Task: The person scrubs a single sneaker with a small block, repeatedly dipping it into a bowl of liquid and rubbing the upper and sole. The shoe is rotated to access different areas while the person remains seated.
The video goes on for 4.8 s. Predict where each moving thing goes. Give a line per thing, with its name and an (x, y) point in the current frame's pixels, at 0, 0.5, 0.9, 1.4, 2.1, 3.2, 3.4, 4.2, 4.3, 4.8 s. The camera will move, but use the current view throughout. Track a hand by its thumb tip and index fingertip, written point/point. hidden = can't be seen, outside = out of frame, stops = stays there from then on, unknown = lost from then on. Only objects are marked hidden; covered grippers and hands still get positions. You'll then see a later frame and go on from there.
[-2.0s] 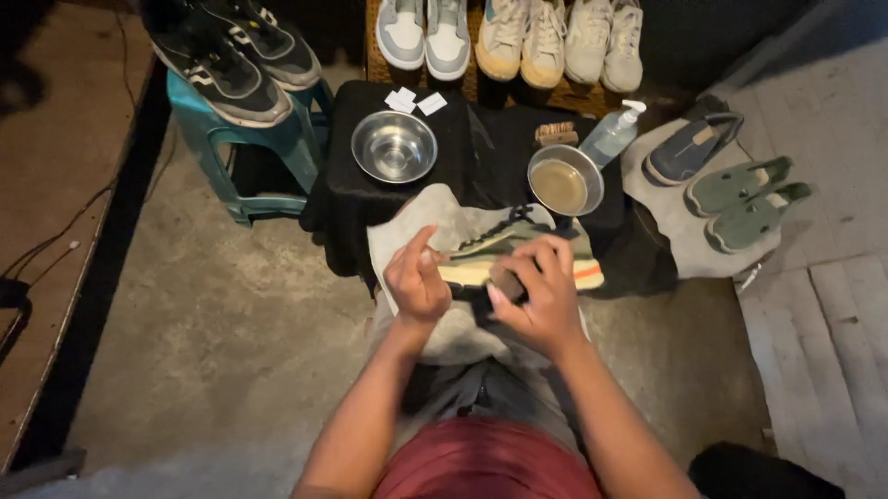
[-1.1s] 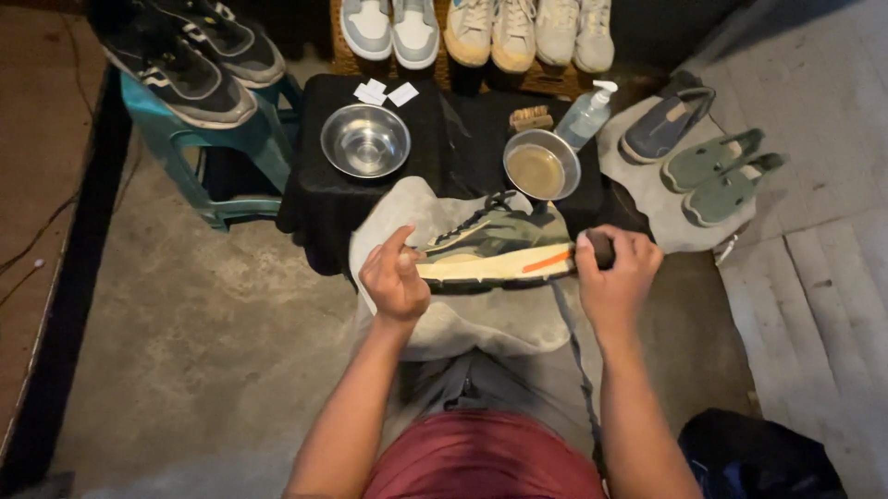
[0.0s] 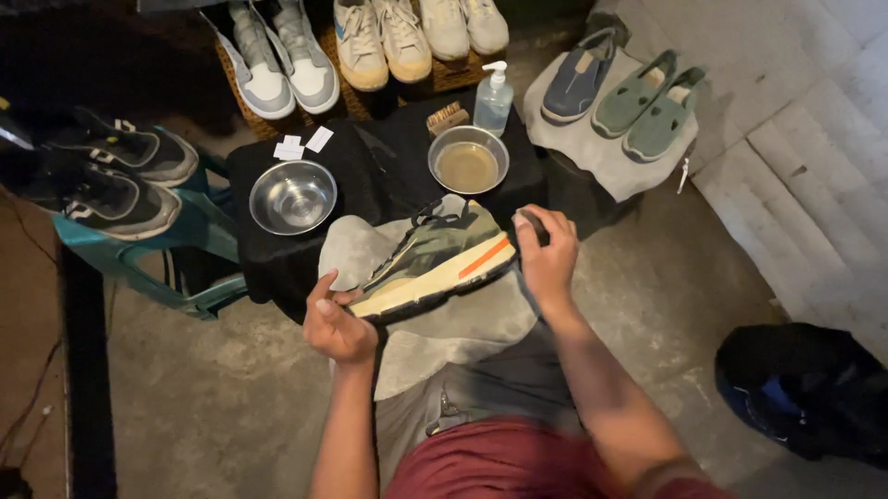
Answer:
dark block scrubbing brush: (533, 227) (529, 227) (459, 291) (448, 296) (510, 247) (526, 229) (471, 276) (456, 295) (491, 262) (496, 265)
left hand: (315, 305)/(334, 273) (313, 312)/(335, 279) (316, 307)/(337, 278) (326, 299)/(347, 278) (330, 295)/(347, 275) (332, 297)/(341, 276) (333, 294)/(342, 273) stops
right hand: (520, 223)/(524, 211) (513, 221)/(515, 212) (436, 300)/(442, 281) (431, 302)/(438, 281) (492, 240)/(499, 233) (510, 222)/(516, 218) (451, 274)/(460, 263) (439, 298)/(449, 279) (469, 260)/(480, 251) (470, 262)/(480, 253)

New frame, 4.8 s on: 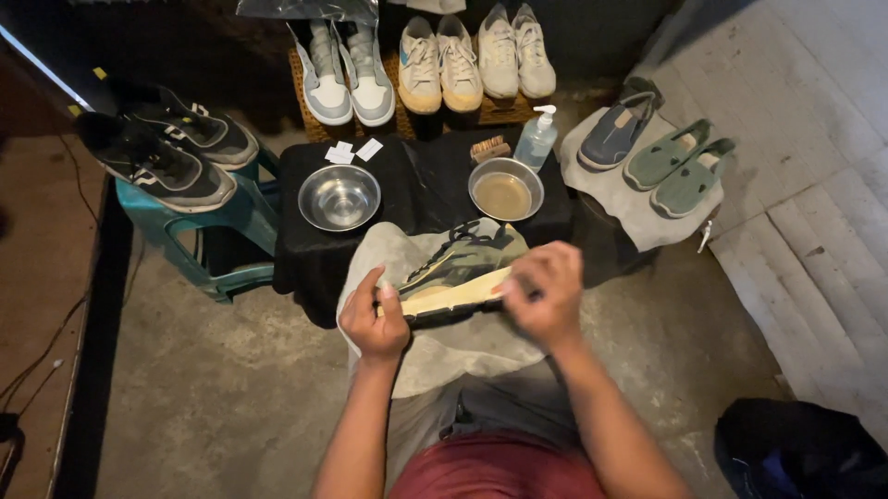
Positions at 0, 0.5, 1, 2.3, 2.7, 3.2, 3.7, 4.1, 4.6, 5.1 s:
dark block scrubbing brush: (527, 287) (508, 294) (492, 308) (554, 259) (551, 263) (514, 297) (480, 306) (473, 299) (482, 294) (476, 290)
right hand: (503, 280)/(514, 273) (487, 286)/(498, 279) (469, 312)/(483, 295) (538, 248)/(550, 246) (532, 254)/(540, 250) (489, 302)/(501, 281) (460, 311)/(472, 291) (453, 301)/(465, 280) (465, 290)/(476, 271) (459, 289)/(475, 264)

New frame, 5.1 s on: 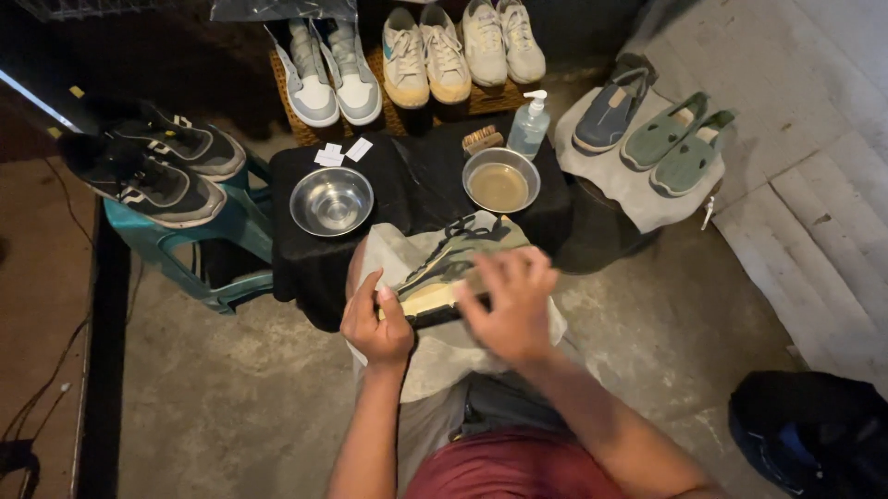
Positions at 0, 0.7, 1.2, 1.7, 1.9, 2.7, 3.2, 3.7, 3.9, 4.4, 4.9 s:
olive green sneaker with cream sole: (452, 269) (460, 263) (468, 260) (462, 261) (461, 262) (448, 266) (459, 260) (465, 244) (461, 236) stops
dark block scrubbing brush: (476, 287) (459, 280) (419, 302) (422, 296) (395, 306) (438, 296) (501, 221) (500, 158) (494, 174) (491, 168) (494, 162)
left hand: (376, 286)/(380, 270) (368, 288)/(377, 273) (354, 310)/(379, 277) (347, 322)/(374, 276) (340, 333)/(365, 277) (350, 321)/(374, 272) (407, 272)/(403, 245) (387, 277)/(390, 249) (372, 289)/(385, 254) stops
right hand: (458, 287)/(473, 260) (444, 291)/(451, 260) (401, 316)/(406, 281) (404, 309)/(414, 274) (378, 326)/(382, 289) (424, 310)/(426, 281) (493, 230)/(496, 200) (499, 166)/(501, 149) (501, 181)/(497, 163) (500, 177)/(496, 159) (499, 174)/(499, 153)

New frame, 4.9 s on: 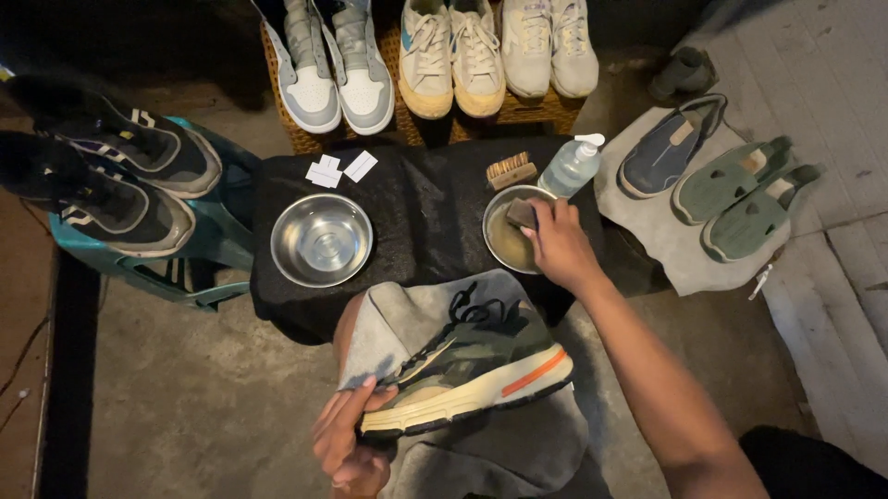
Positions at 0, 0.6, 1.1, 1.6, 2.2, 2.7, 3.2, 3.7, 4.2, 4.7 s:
olive green sneaker with cream sole: (472, 371) (470, 374) (471, 378) (471, 377) (469, 380) (469, 380) (450, 424) (424, 469) (427, 458) (442, 443)
dark block scrubbing brush: (522, 215) (550, 205) (549, 214) (541, 214) (545, 215) (556, 223) (517, 328) (442, 436) (465, 454) (495, 470)
left hand: (346, 467)/(371, 382) (344, 471)/(372, 382) (344, 470)/(373, 382) (343, 475)/(369, 383) (345, 480)/(372, 387) (346, 471)/(369, 378) (365, 478)/(365, 392) outside/(370, 418) outside/(350, 420) outside/(340, 401)
right hand: (526, 231)/(530, 204) (548, 220)/(567, 193) (545, 228)/(562, 204) (538, 229)/(553, 205) (545, 227)/(559, 204) (562, 225)/(570, 206) (539, 305)/(512, 319) (442, 459)/(435, 412) (445, 474)/(466, 436) (466, 490)/(490, 440)

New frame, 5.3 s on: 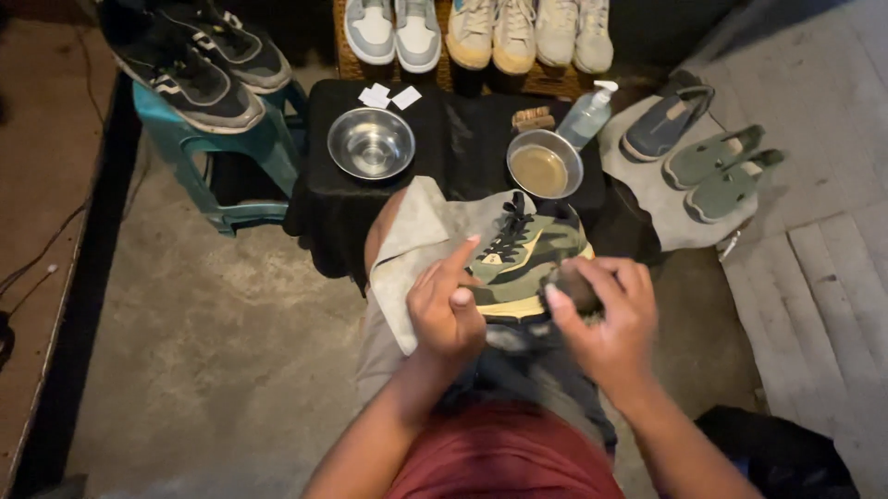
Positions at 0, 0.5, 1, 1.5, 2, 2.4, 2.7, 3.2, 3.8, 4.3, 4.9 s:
olive green sneaker with cream sole: (524, 263) (557, 256) (550, 259) (544, 260) (540, 259) (545, 252) (548, 245) (562, 245) stops
dark block scrubbing brush: (573, 288) (597, 278) (597, 280) (590, 281) (589, 280) (560, 291) (565, 287) (600, 275) (616, 276) (621, 271) (627, 276)
left hand: (456, 295)/(477, 236) (519, 338)/(522, 224) (501, 362)/(499, 230) (486, 375)/(491, 229) (486, 374)/(458, 229) (495, 363)/(460, 230) (502, 351)/(464, 219) (528, 321)/(506, 232) (531, 290)/(515, 240) (532, 265)/(518, 225) (526, 294)/(521, 220)
right hand: (549, 293)/(569, 267) (585, 280)/(590, 256) (581, 273)/(586, 261) (575, 275)/(575, 252) (575, 279)/(581, 250) (540, 298)/(552, 255) (543, 296)/(560, 245) (585, 278)/(591, 241) (599, 285)/(612, 243) (609, 276)/(618, 237) (611, 272)/(622, 236)

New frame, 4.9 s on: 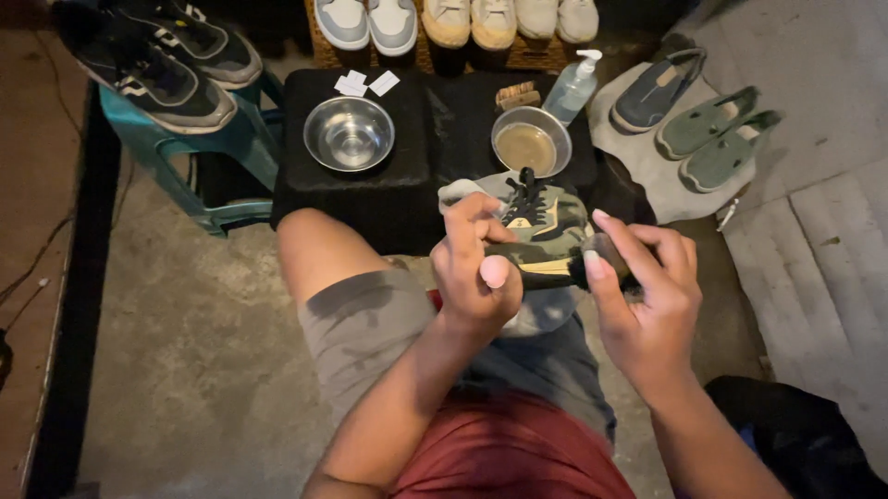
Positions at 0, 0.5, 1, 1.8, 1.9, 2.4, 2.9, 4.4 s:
olive green sneaker with cream sole: (538, 236) (529, 232) (532, 225) (535, 229) (538, 211) (533, 212) (537, 217) (541, 235)
dark block scrubbing brush: (609, 259) (596, 252) (568, 249) (590, 241) (545, 255) (560, 247) (567, 252) (606, 237)
left hand: (498, 287)/(496, 208) (461, 271)/(464, 201) (478, 273)/(470, 190) (487, 290)/(486, 193) (514, 297)/(482, 200) (490, 298)/(481, 200) (498, 311)/(489, 203) (438, 264)/(458, 213)
right hand: (593, 256)/(602, 218) (580, 253)/(592, 214) (547, 253)/(556, 209) (582, 247)/(582, 202) (524, 272)/(536, 214) (538, 255)/(545, 206) (545, 260)/(550, 216) (596, 229)/(597, 206)

